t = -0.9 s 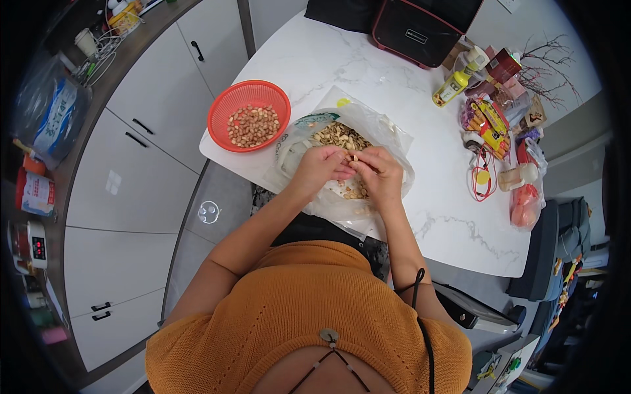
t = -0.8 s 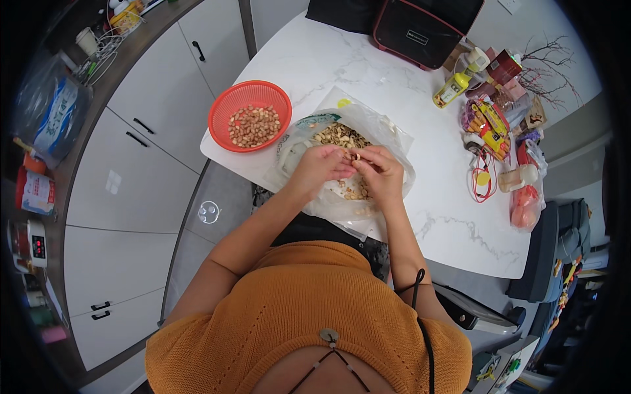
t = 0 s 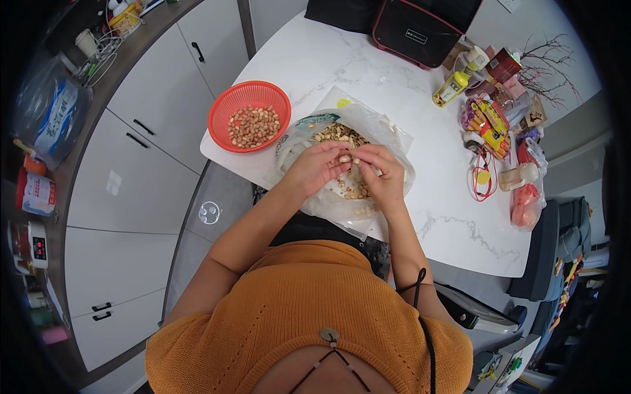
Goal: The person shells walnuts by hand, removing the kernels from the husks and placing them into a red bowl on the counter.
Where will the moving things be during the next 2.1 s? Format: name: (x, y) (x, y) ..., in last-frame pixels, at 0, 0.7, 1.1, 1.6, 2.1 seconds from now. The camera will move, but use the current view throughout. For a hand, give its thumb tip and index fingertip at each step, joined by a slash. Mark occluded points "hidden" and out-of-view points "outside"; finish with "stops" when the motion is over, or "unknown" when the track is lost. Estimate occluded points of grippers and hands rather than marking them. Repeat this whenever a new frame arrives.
left hand: (337, 149)/(347, 145) (261, 102)/(268, 94) (295, 120)/(298, 113) (340, 160)/(343, 151) (348, 166)/(348, 160)
right hand: (361, 164)/(355, 152) (364, 185)/(369, 178) (358, 167)/(356, 160) stops

